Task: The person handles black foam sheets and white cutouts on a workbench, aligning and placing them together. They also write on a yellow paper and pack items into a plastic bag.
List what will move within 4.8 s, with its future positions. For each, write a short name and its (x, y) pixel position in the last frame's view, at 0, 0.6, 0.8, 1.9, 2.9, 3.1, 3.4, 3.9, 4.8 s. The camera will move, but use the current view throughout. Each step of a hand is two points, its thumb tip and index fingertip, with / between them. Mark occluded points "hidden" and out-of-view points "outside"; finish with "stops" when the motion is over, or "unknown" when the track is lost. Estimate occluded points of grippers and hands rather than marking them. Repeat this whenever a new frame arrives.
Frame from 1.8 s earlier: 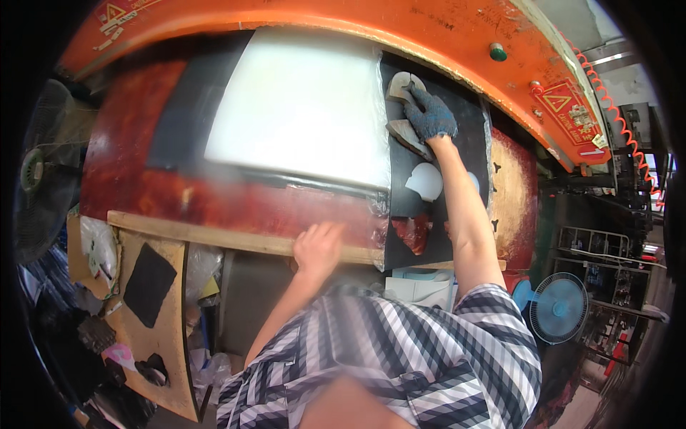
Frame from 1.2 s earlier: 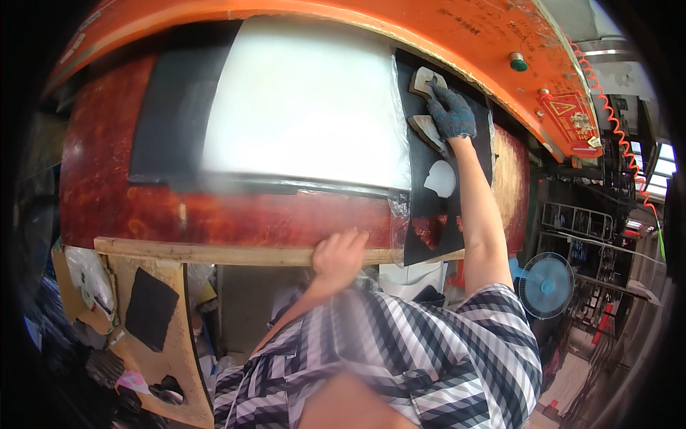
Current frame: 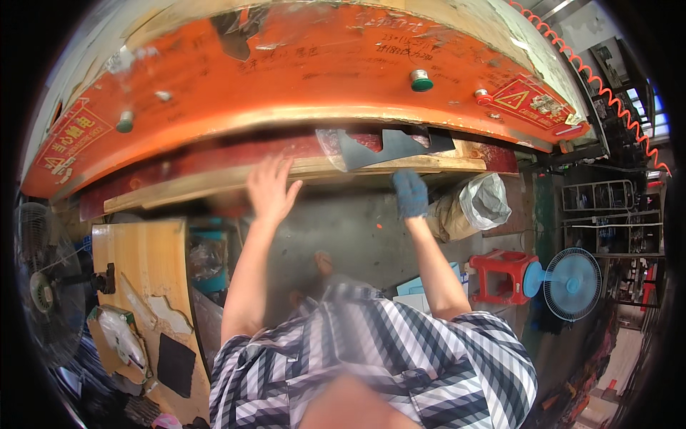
rounded metal cutting die: hidden hidden hidden (324, 177) (416, 213) (432, 209) (459, 208) hidden hidden
pointed metal cutting die: hidden hidden hidden (328, 217) (431, 264) (445, 254) (458, 229) hidden hidden
red sliding press table: (289, 152) (292, 152) (282, 157) (255, 279) (265, 284) stops
black foam cutout pieces: hidden hidden hidden hidden (419, 264) (338, 238) (255, 277) (199, 381) outside
left hand: (300, 183)/(289, 158) (303, 173)/(288, 158) (300, 188)/(284, 172) (313, 307)/(302, 300) (410, 268)/(412, 247) (320, 236)/(315, 225) (243, 284)/(238, 271) (201, 375)/(191, 361) outside
right hand: (400, 174)/(396, 177) (370, 225)/(370, 222) (376, 221)/(374, 219) (321, 223)/(331, 197) (451, 245)/(437, 229) (465, 238)/(457, 224) (452, 230)/(458, 221) (323, 275)/(319, 257) (184, 413)/(181, 405)

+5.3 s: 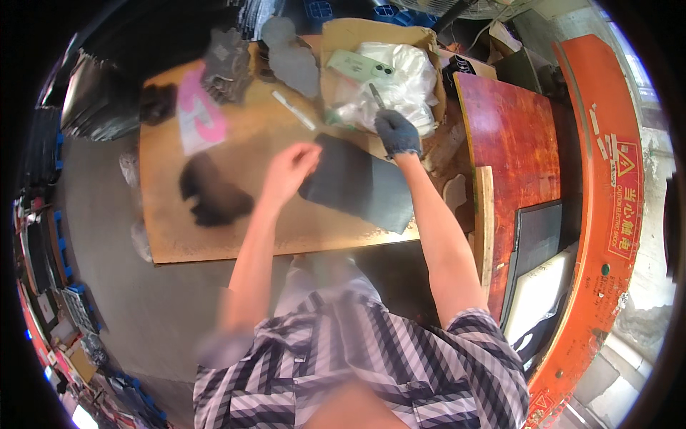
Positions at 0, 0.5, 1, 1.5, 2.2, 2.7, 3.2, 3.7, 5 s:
black marker pen: (378, 100) (413, 189) (308, 230) (340, 210) (335, 229) (314, 250) hidden hidden (477, 387)
white and yellow paper sheet: hidden hidden hidden (233, 203) (251, 177) (228, 321) (517, 339) (501, 344) (510, 342)
left hand: (313, 156)/(317, 155) (347, 208)/(347, 206) (256, 280)/(259, 277) (251, 246)/(255, 242) (267, 172)/(269, 171) (238, 319)/(234, 294) (472, 364)/(490, 335) (484, 360)/(482, 359) (479, 343)/(487, 346)
right hand: (381, 123)/(382, 118) (434, 174)/(431, 181) (320, 205)/(322, 202) (321, 181)/(328, 187) (324, 192)/(334, 201) (312, 219)/(314, 222) (502, 353)/(513, 322) (493, 375)/(500, 372) (484, 388)/(483, 386)

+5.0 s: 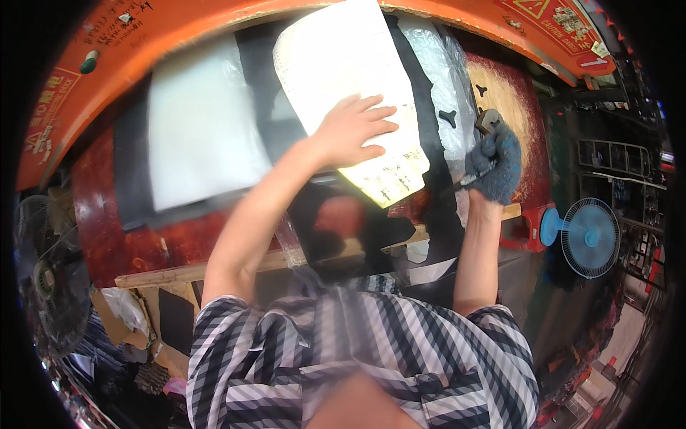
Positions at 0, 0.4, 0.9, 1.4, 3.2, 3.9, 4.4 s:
black marker pen: (479, 175) (405, 212) (453, 322) (374, 198) (375, 215) (372, 212) (389, 216)
white and yellow paper sheet: (352, 97) (322, 120) (322, 120) (304, 186) (297, 190) (297, 189) (302, 183)
left hand: (381, 150)/(397, 125) (393, 222)/(386, 192) (335, 308)/(338, 289) (307, 224)/(299, 211) (298, 227)/(293, 220) (296, 224)/(294, 221) (299, 218)/(298, 215)
right hand: (500, 136)/(495, 136) (430, 186)/(426, 197) (538, 370)/(504, 355) (359, 198)/(363, 189) (349, 202)/(356, 207) (354, 201)/(358, 207) (373, 209)/(373, 201)

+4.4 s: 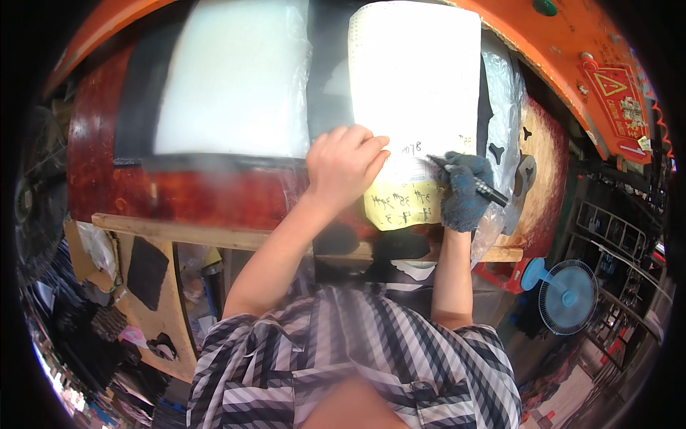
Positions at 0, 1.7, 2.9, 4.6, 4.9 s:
black marker pen: (469, 180) (452, 185) (452, 189) (458, 203) (473, 198)
white and yellow paper sheet: (414, 113) (412, 119) stops
right hand: (457, 168)/(458, 162) (428, 171)/(430, 171) (436, 171)/(437, 170) (440, 184)/(440, 184) (464, 180)/(462, 181)

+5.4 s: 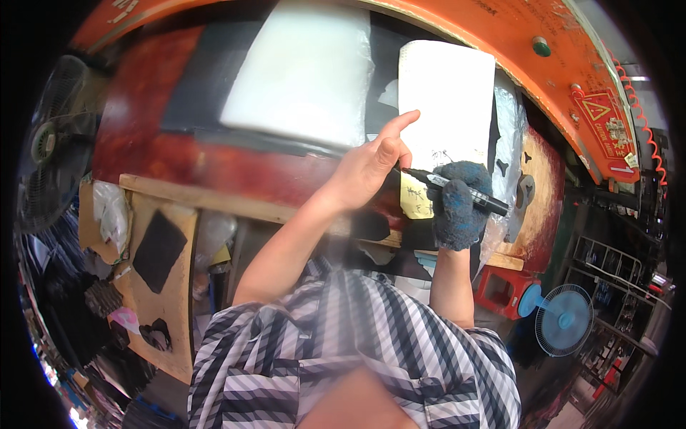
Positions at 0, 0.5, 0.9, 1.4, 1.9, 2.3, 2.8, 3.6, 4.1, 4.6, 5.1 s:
black marker pen: (463, 191) (364, 200) (314, 193) (282, 192) (277, 149) stops
white and yellow paper sheet: (444, 120) (444, 120) (444, 120) (444, 120) (447, 124) (445, 123) (441, 122) (441, 115) (441, 113) (451, 104) (451, 104)
small handwritten paper label: hidden hidden hidden hidden hidden hidden hidden hidden (410, 158) (228, 254) (185, 306)
left hand: (390, 141)/(413, 115) (339, 184)/(339, 184) (289, 149)/(295, 142) (214, 145)/(231, 150) (347, 175)/(346, 164) (408, 190)/(397, 160) (418, 178)/(409, 159) (422, 175)/(419, 155) (414, 164)/(405, 146) (233, 261)/(233, 251) (191, 320)/(187, 309)
right hand: (449, 183)/(447, 174) (334, 207)/(334, 188) (311, 199)/(319, 194) (287, 211)/(293, 206) (438, 206)/(456, 179) (445, 190)/(459, 172) (439, 188)/(455, 163) (461, 161)/(456, 155) (483, 145)/(478, 136) (278, 237)/(265, 212) (192, 304)/(196, 305)

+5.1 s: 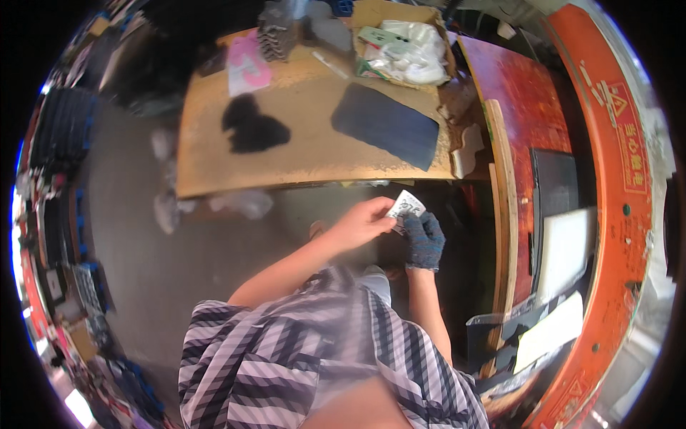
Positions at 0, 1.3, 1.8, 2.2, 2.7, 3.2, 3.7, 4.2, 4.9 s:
small handwritten paper label: (405, 209) (456, 220) (460, 153) (459, 140) (459, 129) (457, 57) (418, 67) (440, 88) (531, 233)
clear plastic bag: hidden (403, 73) (405, 72) (404, 72) (400, 65) (393, 91) (380, 153) (379, 142) (444, 158)
left hand: (397, 224)/(402, 212) (391, 86)/(388, 86) (394, 75)/(390, 74) (397, 72)/(391, 75) (387, 47)/(388, 53) (414, 125)/(407, 128) (383, 203)/(379, 204) (354, 134)/(341, 118) (445, 173)/(454, 171)
right hand: (410, 218)/(411, 224) (460, 224)/(461, 230) (463, 156)/(463, 157) (462, 141)/(460, 140) (459, 131)/(458, 129) (460, 63)/(446, 59) (419, 66)/(412, 65) (448, 92)/(444, 88) (522, 234)/(518, 227)

